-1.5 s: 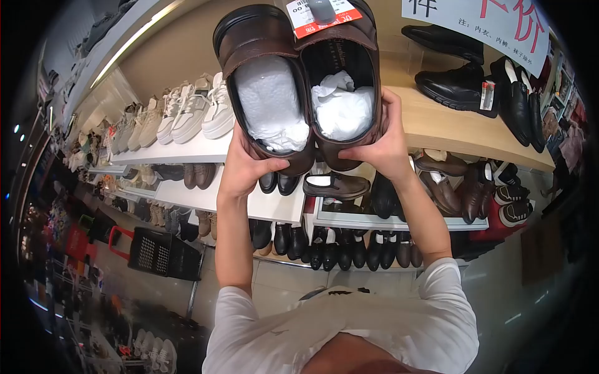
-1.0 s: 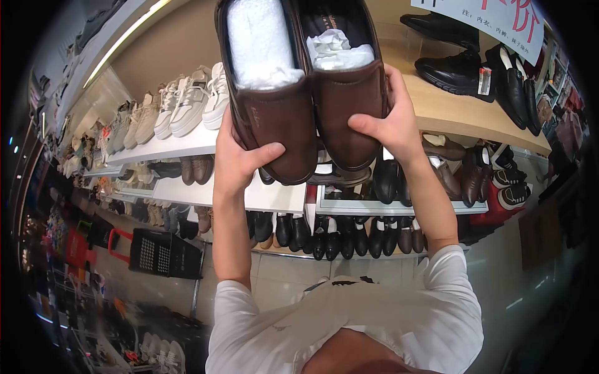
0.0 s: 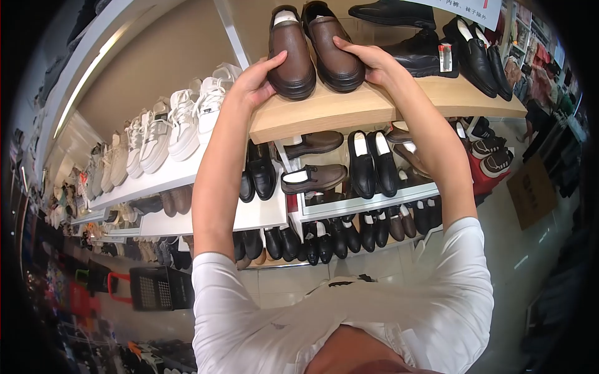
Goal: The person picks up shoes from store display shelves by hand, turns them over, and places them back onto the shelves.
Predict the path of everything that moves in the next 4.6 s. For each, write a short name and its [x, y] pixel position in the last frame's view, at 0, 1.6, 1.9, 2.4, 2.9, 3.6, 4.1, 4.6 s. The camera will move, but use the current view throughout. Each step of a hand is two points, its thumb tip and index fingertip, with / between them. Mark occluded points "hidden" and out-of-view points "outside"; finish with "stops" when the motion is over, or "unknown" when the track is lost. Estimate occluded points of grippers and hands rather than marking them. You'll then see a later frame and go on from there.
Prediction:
dark brown leather slip-on shoe: [290, 54] hidden [290, 54] [302, 63] stops
dark brown leather slip-on shoe with price tag: [333, 49] hidden [336, 63] stops
reddish-brown lace-up shoe: [450, 154] [450, 154] [450, 154] [450, 154] [460, 146] [471, 162] [460, 193] [458, 199]

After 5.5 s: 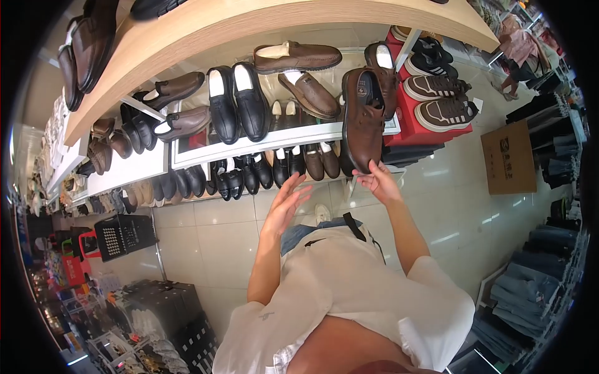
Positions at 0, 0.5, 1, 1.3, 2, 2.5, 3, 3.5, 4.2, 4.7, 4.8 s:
reddish-brown lace-up shoe: [362, 120] [359, 81] [354, 86] [357, 85] [357, 92] stops
gray-brown slip-on shoe with black trim: [183, 123] [183, 123] [183, 123] [183, 123] [183, 123] [180, 125] [141, 173] [117, 199] [121, 202] [137, 174] [140, 173]
left hand: [296, 192]/[299, 173] [271, 208]/[276, 195] [260, 224]/[265, 220] [247, 228]/[253, 224] [177, 251]/[184, 245] [154, 236]/[162, 232] [125, 176]/[136, 169] [108, 187]/[118, 185] [111, 186]/[121, 192] [130, 179]/[137, 170] [134, 181]/[140, 171]
right hand: [371, 162]/[361, 159] [368, 108]/[361, 115] [357, 117]/[364, 134] [362, 108]/[374, 116] [202, 169]/[201, 152] [173, 135]/[169, 112] [125, 162]/[138, 156] [99, 165]/[109, 157] [115, 149]/[118, 160] [125, 181]/[143, 156] [128, 182]/[142, 158]

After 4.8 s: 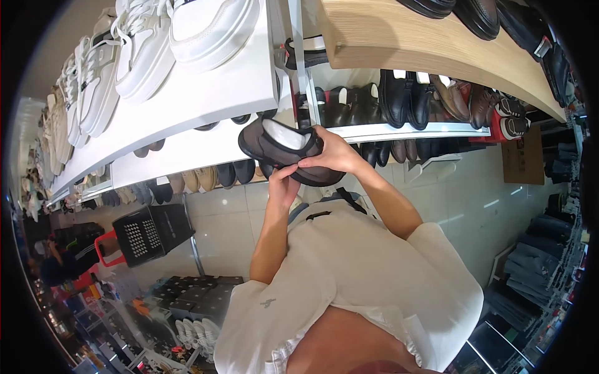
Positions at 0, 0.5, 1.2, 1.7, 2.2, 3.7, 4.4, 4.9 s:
gray-brown slip-on shoe with black trim: [290, 150] [333, 98] [329, 98] stops
taupe lace-up leather shoe: [156, 146] [156, 146] [156, 146] [156, 146] [156, 146] [128, 188] [121, 196] [133, 196]
left hand: [291, 163]/[293, 147] [282, 185]/[284, 182] [280, 214]/[284, 210] [225, 255]/[227, 250] [185, 260]/[189, 257] [119, 190]/[126, 179] [117, 202]/[122, 186] [117, 204]/[127, 189]
right hand: [301, 164]/[309, 128] [337, 109]/[330, 85] [333, 105]/[337, 79] [290, 147]/[299, 133] [190, 165]/[194, 149] [121, 197]/[129, 182] [115, 206]/[124, 191] [129, 214]/[136, 200]

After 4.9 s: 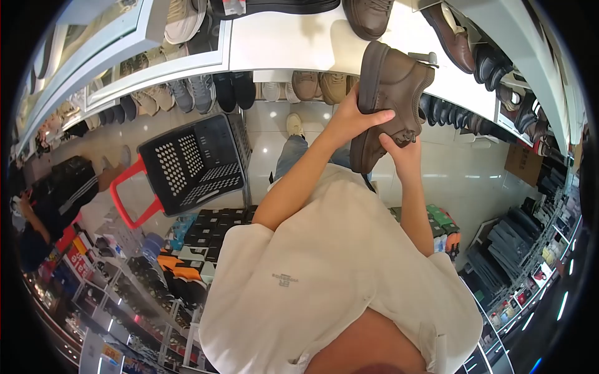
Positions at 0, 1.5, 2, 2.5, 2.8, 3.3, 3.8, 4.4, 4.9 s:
taupe lace-up leather shoe: [388, 103] [372, 34] [391, 28] [408, 24] stops
left hand: [391, 113]/[378, 86] [384, 40]/[364, 14] [380, 39]/[361, 20] [368, 56]/[351, 28] [366, 57]/[351, 29] [365, 66]/[350, 41] [326, 174]/[313, 171] [488, 149]/[488, 136] [510, 110]/[513, 88]
right hand: [381, 135]/[395, 113] [396, 35]/[403, 30] [394, 44]/[407, 37] [392, 58]/[419, 52] [384, 85]/[409, 76] [381, 156]/[383, 155] [391, 225]/[388, 230] [460, 180]/[457, 178] [499, 147]/[495, 143]

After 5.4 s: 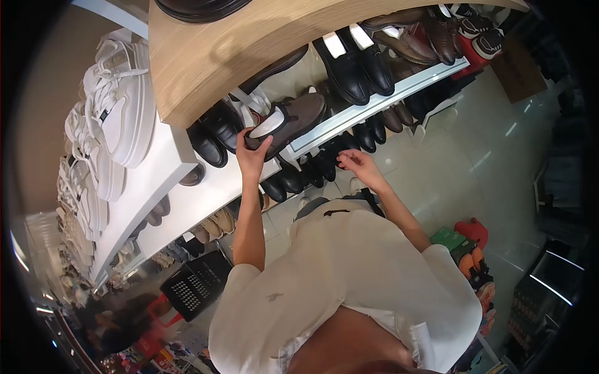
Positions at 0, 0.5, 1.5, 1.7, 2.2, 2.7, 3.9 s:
gray-brown slip-on shoe with black trim: [285, 123] [332, 166] [367, 178] [365, 166] [354, 147] [355, 151] [337, 171]
left hand: [270, 137]/[254, 129] [290, 172]/[284, 164] [327, 158]/[336, 132] [330, 154]/[307, 132] [370, 149]/[325, 141] [374, 157]/[328, 143] [337, 164]/[334, 162]
right hand: [342, 158]/[339, 156] [384, 137]/[363, 132] [404, 170]/[372, 170] [385, 182]/[377, 148] [379, 178]/[387, 140] [371, 184]/[379, 140] [361, 192]/[353, 162]

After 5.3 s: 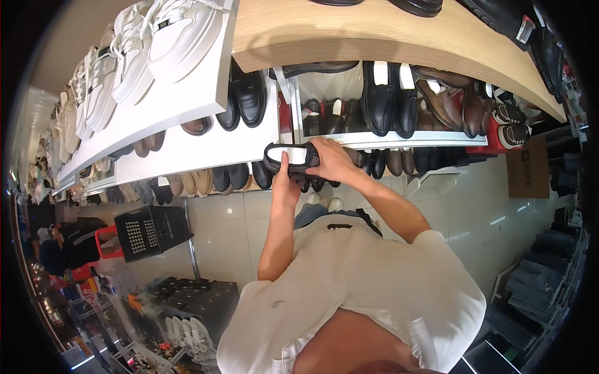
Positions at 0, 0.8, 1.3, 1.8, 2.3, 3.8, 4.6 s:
gray-brown slip-on shoe with black trim: [309, 158] [312, 106] [317, 103] stops
brown perforated loafer with metal badge: [440, 103] [440, 103] [440, 103] [445, 106] [455, 126] [479, 177] [467, 163]
left hand: [280, 154]/[289, 157] [290, 166]/[294, 168] [311, 163]/[311, 165] [346, 160]/[346, 162] [420, 168]/[414, 170] [455, 159]/[470, 165] [459, 182]/[441, 149]
right hand: [311, 170]/[311, 141] [316, 119]/[325, 93] [398, 141]/[411, 131] [439, 103]/[456, 94] [451, 124]/[453, 120] [501, 134]/[473, 138] [475, 142]/[460, 129]

